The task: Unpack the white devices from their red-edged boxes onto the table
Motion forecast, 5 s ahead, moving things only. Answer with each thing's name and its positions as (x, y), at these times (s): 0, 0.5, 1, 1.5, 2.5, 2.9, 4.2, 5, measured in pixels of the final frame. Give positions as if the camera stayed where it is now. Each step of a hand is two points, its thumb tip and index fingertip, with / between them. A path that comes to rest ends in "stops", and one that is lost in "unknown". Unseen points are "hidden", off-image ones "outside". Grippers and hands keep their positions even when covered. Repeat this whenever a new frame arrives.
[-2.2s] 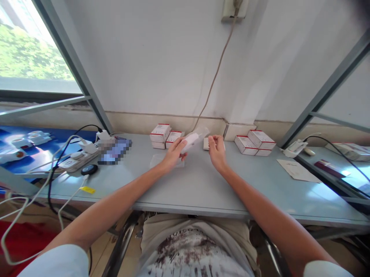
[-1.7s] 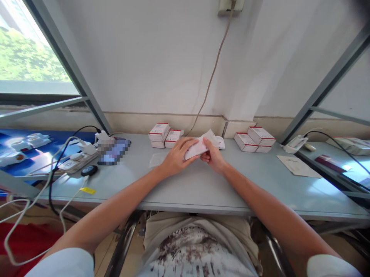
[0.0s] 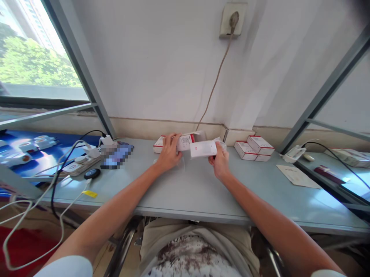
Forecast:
white box with red edges: (183, 143) (183, 147) (185, 147) (187, 149) (191, 152) (191, 151) (197, 163) (196, 166)
left hand: (178, 151)/(181, 135) (178, 154)/(184, 139) (178, 153)/(184, 138) (180, 156)/(187, 140) (182, 158)/(190, 143) (185, 161)/(190, 143) (201, 161)/(195, 147) (195, 155)/(195, 149)
right hand: (216, 139)/(214, 152) (217, 139)/(216, 149) (217, 141)/(217, 149) (221, 139)/(219, 148) (204, 151)/(202, 153) (200, 153)/(198, 151) (206, 148)/(204, 150) (205, 149)/(207, 149)

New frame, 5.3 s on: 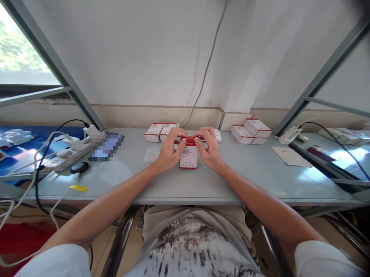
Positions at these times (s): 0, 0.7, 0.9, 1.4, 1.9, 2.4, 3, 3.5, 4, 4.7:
white box with red edges: (189, 153) (187, 148) (179, 137) (210, 121) (243, 127) stops
flat white device: (218, 135) (218, 135) (218, 135) (218, 135) (218, 135) (214, 134) (216, 138) (217, 139) (212, 140) (194, 142)
clear plastic sleeve: (155, 155) (155, 155) (155, 155) (155, 155) hidden hidden (170, 153) (171, 154) (177, 153) (182, 148)
left hand: (187, 139)/(187, 139) (186, 136)/(179, 133) (176, 127)/(168, 131) (181, 135)/(177, 138) (179, 141)/(176, 144) (178, 151)/(172, 151) (178, 149)/(177, 149) (181, 148)/(179, 151) (184, 145)/(183, 148) (189, 141)/(189, 141)
right hand: (196, 138)/(193, 139) (191, 142)/(192, 133) (181, 153)/(184, 133) (211, 132)/(215, 120) (241, 129)/(247, 124) (216, 132)/(215, 126) (219, 133)/(222, 131) (216, 134)/(226, 131) (215, 131)/(217, 135) (198, 133)/(202, 137)

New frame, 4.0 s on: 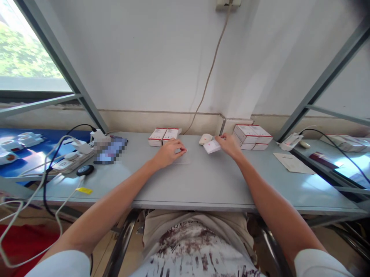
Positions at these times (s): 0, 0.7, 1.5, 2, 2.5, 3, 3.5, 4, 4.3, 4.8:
flat white device: (213, 146) (196, 148) (192, 147) (187, 148) (186, 157) (191, 152) (191, 149) (191, 143) (195, 150) (196, 150)
clear plastic sleeve: (179, 158) (184, 153) (186, 150) (182, 158) (185, 157) (192, 150) (193, 146) (194, 139) (197, 145) (197, 147)
left hand: (186, 150)/(185, 152) (191, 147)/(191, 146) (196, 153)/(193, 140) (186, 137)/(193, 149) (188, 139)/(197, 151) (188, 141)/(198, 155) (188, 140)/(197, 148) (190, 148)/(189, 135) (195, 156)/(197, 140) (195, 156)/(194, 142)
right hand: (216, 137)/(218, 141) (199, 138)/(203, 143) (199, 138)/(199, 141) (191, 148)/(193, 139) (195, 145)/(197, 148) (202, 139)/(204, 142) (206, 135)/(206, 139) (195, 141)/(197, 147) (199, 138)/(201, 146) (202, 136)/(202, 149)

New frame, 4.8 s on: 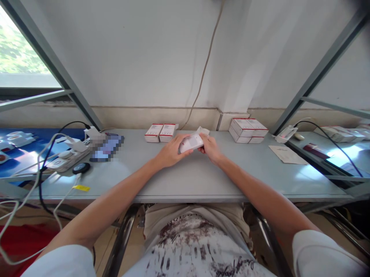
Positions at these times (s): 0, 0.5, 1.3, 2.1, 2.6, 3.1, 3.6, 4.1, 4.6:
white box with red edges: (168, 132) (168, 132) (171, 135) (175, 138) (179, 140) (180, 139) (180, 141) (184, 143) (183, 139)
flat white device: (191, 143) (198, 135) (198, 136) (197, 136) (200, 137) (201, 135) (201, 137) (198, 138) hidden
clear plastic sleeve: (194, 141) (200, 134) (199, 135) (199, 135) (201, 135) (202, 134) (202, 135) (201, 134) hidden
left hand: (192, 150)/(191, 136) (178, 138)/(177, 131) (178, 140)/(174, 137) (179, 143)/(173, 132) (179, 148)/(183, 132) (180, 146)/(181, 131) (181, 149)/(184, 132) (184, 152)/(187, 134) (187, 149)/(183, 132)
right hand: (198, 131)/(199, 144) (208, 128)/(206, 135) (208, 127)/(206, 136) (207, 126)/(206, 135) (208, 127)/(208, 135) (210, 127)/(211, 135) (210, 126)/(210, 134) (205, 129)/(203, 136) (198, 133)/(196, 132)

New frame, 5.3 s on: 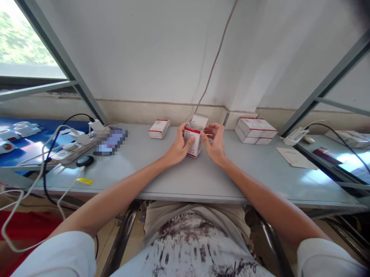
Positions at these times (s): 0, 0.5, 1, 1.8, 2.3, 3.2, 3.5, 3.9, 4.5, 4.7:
white box with red edges: (193, 142) (196, 145) (199, 148) (198, 148) (198, 147) (195, 145) (193, 144) (192, 145) (190, 131) (211, 118)
left hand: (195, 138)/(189, 123) (195, 138)/(193, 131) (196, 142)/(192, 128) (193, 138)/(193, 133) (193, 138)/(194, 132) (192, 137)/(193, 130) (190, 138)/(192, 131) (190, 138)/(191, 134) (178, 124)/(174, 129) (181, 128)/(178, 126)
right hand: (202, 133)/(209, 126) (203, 134)/(201, 132) (207, 131)/(208, 127) (203, 136)/(199, 135) (202, 136)/(199, 133) (196, 136)/(199, 131) (196, 140)/(196, 132) (195, 140)/(195, 135) (192, 147)/(195, 126) (214, 131)/(219, 115)

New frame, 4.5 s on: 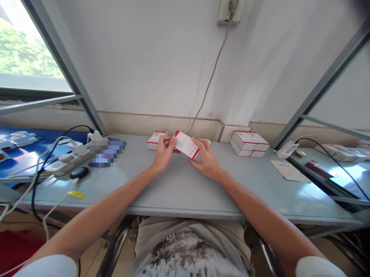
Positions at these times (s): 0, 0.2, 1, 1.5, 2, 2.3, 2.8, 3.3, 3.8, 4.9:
white box with red edges: (186, 145) (206, 132) (257, 133) (260, 134) stops
white box with red edges: (156, 140) (156, 140) (158, 140) (165, 142) (178, 151) (179, 152) (181, 151) (185, 146) (185, 149) (192, 154)
rounded off-white device: hidden (203, 145) (203, 145) (203, 145) (207, 150) (204, 149) (200, 149) (197, 140) hidden hidden
left hand: (176, 137)/(172, 141) (178, 141)/(176, 138) (167, 144)/(160, 134) (164, 147)/(166, 138) (167, 153)/(179, 145) (168, 154)/(179, 146) (183, 157)/(181, 147) (186, 150)/(182, 138) (191, 153)/(185, 140) (187, 150)/(187, 143)
right hand: (189, 159)/(191, 139) (209, 144)/(214, 129) (258, 135)/(263, 135) (217, 139)/(216, 134) (212, 148)/(204, 145) (208, 153)/(206, 145) (201, 149)/(201, 144) (202, 140)/(203, 139) (193, 148)/(195, 139) (201, 141)/(198, 143)

